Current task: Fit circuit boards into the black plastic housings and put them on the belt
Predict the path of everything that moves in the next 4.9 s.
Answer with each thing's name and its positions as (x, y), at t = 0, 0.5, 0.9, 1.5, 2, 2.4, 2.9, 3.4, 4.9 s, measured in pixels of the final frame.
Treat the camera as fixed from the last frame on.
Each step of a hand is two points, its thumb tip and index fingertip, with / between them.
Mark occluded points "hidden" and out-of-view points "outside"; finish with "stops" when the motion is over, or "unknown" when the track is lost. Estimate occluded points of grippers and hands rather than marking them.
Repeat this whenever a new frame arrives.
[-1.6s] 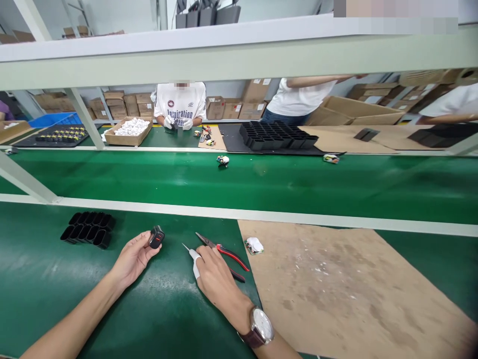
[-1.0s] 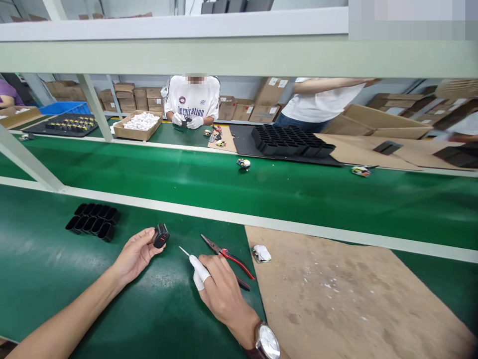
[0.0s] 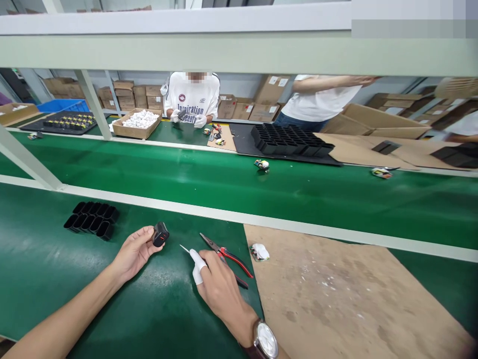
black plastic housing with circuit board: (160, 234) (156, 232) (154, 228) (153, 224) (138, 229) (135, 232) (136, 231) (136, 228) (218, 198)
metal tweezers: (188, 252) (214, 243) (219, 250) (218, 252) (203, 257) (193, 267) (193, 266) (184, 253) (189, 253)
left hand: (156, 230)/(157, 230) (153, 228)/(155, 229) (153, 228)/(153, 229) (152, 226)/(152, 228) (145, 225)/(147, 228) (144, 225)/(145, 229) (144, 225)/(145, 229) (144, 224)/(145, 227) (130, 190)/(125, 183)
right hand: (204, 266)/(193, 258) (231, 258)/(222, 256) (245, 272)/(230, 265) (241, 271)/(224, 261) (219, 273)/(207, 254) (214, 280)/(197, 261) (212, 285)/(197, 265) (202, 266)/(189, 253) (198, 265)/(187, 253)

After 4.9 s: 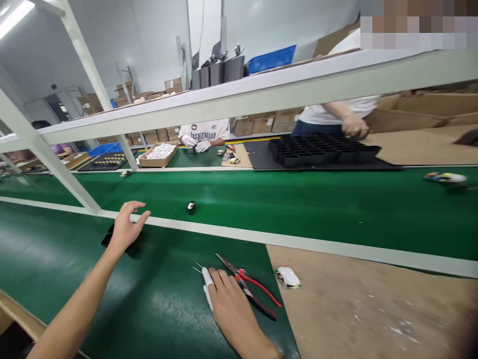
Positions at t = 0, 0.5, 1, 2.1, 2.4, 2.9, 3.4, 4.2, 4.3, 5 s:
black plastic housing: hidden (148, 250) (181, 259) (171, 269) (172, 266) (174, 265) (175, 264) (180, 274) (180, 274) (182, 276)
circuit board with white covering: (288, 277) (288, 277) (289, 275) (180, 296) (182, 290) (188, 281) (188, 275) stops
metal tweezers: (203, 272) (201, 273) (217, 275) stops
left hand: (148, 212)/(145, 206) (147, 258)/(145, 259) (180, 273)/(179, 268) (175, 273)/(175, 264) (175, 270)/(175, 254) (179, 279)/(179, 253) (175, 275)/(176, 247) (179, 277)/(184, 251) stops
right hand: (216, 289)/(203, 274) (208, 288)/(202, 270) (296, 287)/(293, 281) (212, 286)/(206, 272) (186, 302)/(175, 277) (202, 294)/(185, 276) (199, 285)/(192, 267) (197, 286)/(186, 264) stops

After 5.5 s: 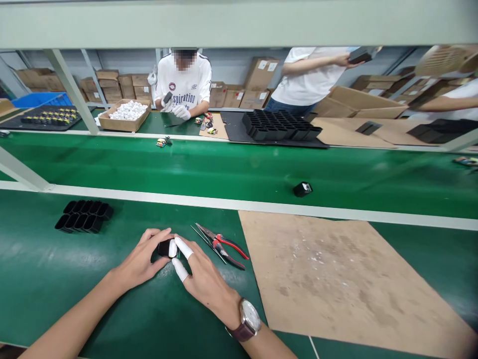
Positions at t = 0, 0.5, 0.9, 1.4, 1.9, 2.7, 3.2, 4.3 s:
metal tweezers: (209, 245) (209, 245) (209, 245) (209, 245) (209, 245) (209, 245) (201, 238) (183, 248)
left hand: (166, 254)/(171, 229) (168, 255)/(170, 229) (167, 256)/(169, 231) (158, 251)/(163, 227) (160, 254)/(166, 232) (168, 260)/(171, 235) (168, 257)/(171, 257) (170, 261)/(171, 230)
right hand: (179, 260)/(173, 235) (177, 258)/(171, 247) (181, 258)/(174, 244) (178, 264)/(170, 252) (179, 262)/(168, 251) (179, 258)/(171, 249) (192, 244)/(186, 233) (194, 254)/(182, 250)

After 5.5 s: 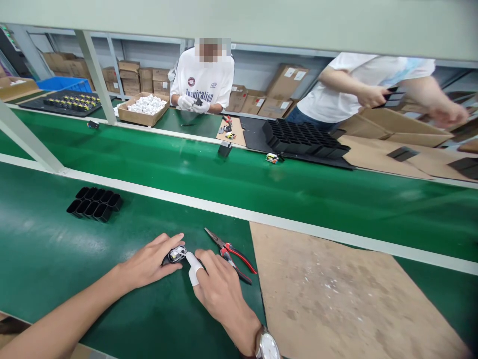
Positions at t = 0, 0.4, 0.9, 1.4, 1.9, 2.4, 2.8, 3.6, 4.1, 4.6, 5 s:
left hand: (176, 264)/(184, 234) (175, 259)/(184, 235) (175, 260)/(184, 235) (176, 260)/(184, 234) (177, 261)/(185, 235) (174, 259)/(181, 233) (175, 260)/(182, 235) (176, 262)/(181, 242) (177, 259)/(182, 249) (174, 258)/(180, 236) (172, 255)/(179, 236)
right hand: (200, 266)/(195, 275) (204, 263)/(194, 262) (203, 261)/(195, 261) (205, 260)/(198, 267) (201, 264)/(195, 270) (207, 261)/(199, 266) (205, 260)/(198, 266) (203, 263)/(198, 272) (208, 258)/(199, 255) (209, 258)/(199, 254) (208, 261)/(200, 266)

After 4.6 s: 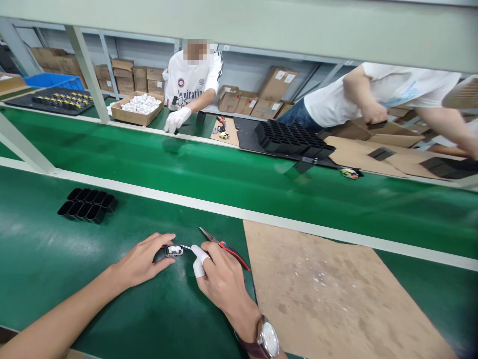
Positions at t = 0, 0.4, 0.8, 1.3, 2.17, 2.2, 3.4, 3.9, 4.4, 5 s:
metal tweezers: (190, 249) (189, 250) (191, 245) (201, 251) (201, 251) (201, 251) (192, 247) (192, 251) stops
left hand: (170, 258)/(175, 236) (167, 255)/(174, 236) (171, 256)/(175, 246) (170, 257)/(172, 244) (171, 258)/(173, 246) (171, 258)/(173, 246) (171, 258)/(173, 241) (174, 257)/(178, 244) stops
right hand: (204, 257)/(194, 253) (203, 260)/(195, 265) (206, 259)/(195, 255) (185, 261)/(176, 246) (184, 262)/(172, 246) (184, 262)/(172, 246) (200, 253)/(193, 246) (199, 259)/(192, 260) (199, 261)/(193, 269) (203, 260)/(199, 269)

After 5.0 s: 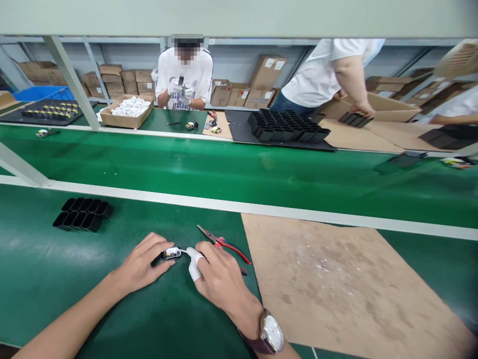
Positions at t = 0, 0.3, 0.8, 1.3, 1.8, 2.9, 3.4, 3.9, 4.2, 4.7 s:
black plastic housing: (167, 255) (169, 256) (165, 255) (168, 254) (165, 253) (152, 230) (166, 239) stops
circuit board with white covering: (173, 253) (174, 254) (171, 253) (172, 253) (171, 251) hidden (167, 237) stops
metal tweezers: (188, 252) (187, 256) (187, 252) (190, 253) (187, 248) (196, 240) (196, 245) (183, 260) (179, 260) (178, 259)
left hand: (171, 260)/(177, 246) (170, 259)/(177, 248) (169, 258)/(172, 248) (169, 258)/(174, 248) (168, 257)/(175, 248) (149, 224)/(150, 223) (167, 243)/(165, 232) (166, 250)/(172, 242) (163, 248)/(167, 249) (160, 246)/(166, 248)
right hand: (200, 259)/(197, 268) (199, 264)/(194, 274) (198, 261)/(194, 268) (201, 259)/(195, 260) (197, 255)/(187, 248) (206, 251)/(196, 247) (203, 251)/(194, 250) (197, 266)/(180, 258) (194, 269)/(178, 264) (191, 269)/(177, 263)

